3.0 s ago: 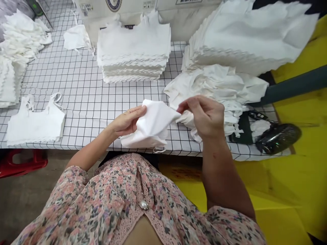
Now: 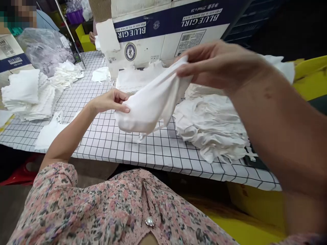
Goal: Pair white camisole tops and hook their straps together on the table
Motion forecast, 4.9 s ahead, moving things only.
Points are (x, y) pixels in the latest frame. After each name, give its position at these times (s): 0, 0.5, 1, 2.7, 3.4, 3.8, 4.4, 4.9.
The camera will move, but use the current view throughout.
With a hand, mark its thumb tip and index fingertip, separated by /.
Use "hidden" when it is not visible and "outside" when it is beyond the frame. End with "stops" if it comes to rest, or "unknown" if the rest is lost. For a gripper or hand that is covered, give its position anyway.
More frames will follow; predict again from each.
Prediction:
white camisole top: (151, 101) (169, 95) (154, 97) (143, 146) (142, 148) (141, 147) (140, 141) (142, 143)
left hand: (132, 111)/(129, 109) (122, 102)/(118, 98) (113, 105)/(118, 104) (158, 129)/(157, 130) (158, 130)/(158, 131) (158, 130)/(157, 131) (167, 134)/(172, 141) (165, 131)/(167, 134)
right hand: (166, 82)/(169, 78) (208, 64)/(210, 58) unknown

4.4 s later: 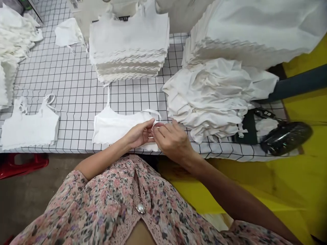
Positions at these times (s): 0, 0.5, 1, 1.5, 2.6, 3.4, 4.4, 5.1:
left hand: (155, 118)/(160, 127) (153, 114)/(155, 118) (151, 106)/(153, 109) (149, 112)/(147, 115) (143, 125)/(142, 126) (144, 127)/(143, 128) (143, 126)/(138, 129) (141, 140)/(145, 126)
right hand: (155, 131)/(151, 133) (159, 137)/(156, 137) (153, 140)/(164, 142) (156, 118)/(156, 118) (146, 121)/(147, 123) (145, 124)/(148, 126) (149, 107)/(143, 90) (154, 132)/(155, 120)

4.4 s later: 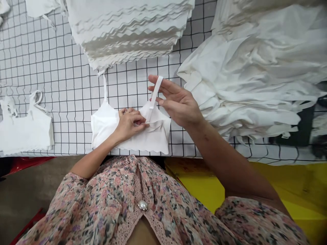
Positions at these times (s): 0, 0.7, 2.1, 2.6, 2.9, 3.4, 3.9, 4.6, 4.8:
left hand: (148, 125)/(141, 127) (146, 141)/(150, 125) (107, 93)/(102, 87) (108, 96)/(102, 88) (106, 96)/(102, 88) (110, 99)/(109, 103) (118, 122)/(113, 118) (123, 123)/(121, 125) (124, 124)/(123, 126)
right hand: (156, 102)/(148, 80) (161, 132)/(163, 116) (94, 87)/(105, 89) (95, 68)/(104, 68) (95, 49)/(103, 54) (109, 95)/(105, 95) (119, 110)/(120, 112) (124, 122)/(125, 123) (124, 124)/(124, 124)

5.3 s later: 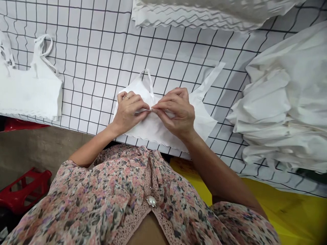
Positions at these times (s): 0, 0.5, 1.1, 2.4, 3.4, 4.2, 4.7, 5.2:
white camisole top: (159, 126) (159, 127) (159, 127) (155, 119) (159, 120) (155, 121) stops
left hand: (149, 109)/(145, 110) (147, 108)/(146, 111) (149, 108)/(146, 110) (126, 97)/(122, 92) (144, 103)/(153, 75) (123, 118)/(115, 91) (132, 116)/(137, 93) unknown
right hand: (151, 109)/(152, 109) (153, 108)/(152, 110) (151, 105)/(154, 112) (185, 105)/(180, 98) (172, 139)/(198, 121) (183, 133)/(201, 112) unknown

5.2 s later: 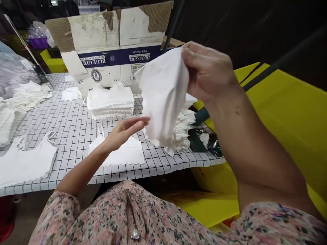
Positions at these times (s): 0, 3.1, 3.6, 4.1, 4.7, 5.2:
white camisole top: (162, 95) (107, 114) (124, 96) (118, 105) (121, 145) (122, 151)
left hand: (147, 122)/(152, 122) (88, 93)/(89, 91) (65, 70)/(70, 71) (88, 105)/(82, 98) (90, 155)/(95, 155) (92, 159)/(100, 156)
right hand: (175, 48)/(176, 60) (135, 118)/(139, 117) unknown

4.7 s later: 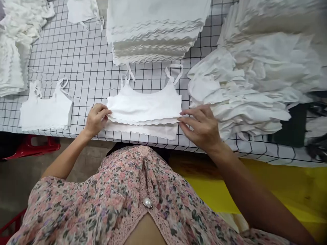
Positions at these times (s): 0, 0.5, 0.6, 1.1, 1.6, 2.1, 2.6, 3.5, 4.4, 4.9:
white camisole top: (145, 108) (144, 116) (145, 115) (144, 118) (141, 119) stops
left hand: (104, 114)/(110, 115) (106, 120)/(116, 118) (114, 124)/(121, 119) (116, 126)/(116, 127) (128, 91)/(124, 90) (128, 93)/(126, 93) (130, 94)/(127, 93) (135, 85)/(135, 91) (123, 110)/(120, 105) (127, 111)/(124, 112)
right hand: (178, 121)/(176, 123) (173, 137)/(173, 134) (171, 136)/(169, 132) (172, 136)/(171, 137) (148, 99)/(146, 102) (128, 84)/(129, 86) (136, 52)/(134, 64) (134, 79)/(129, 82) (130, 100)/(130, 102) (123, 105)/(124, 108)

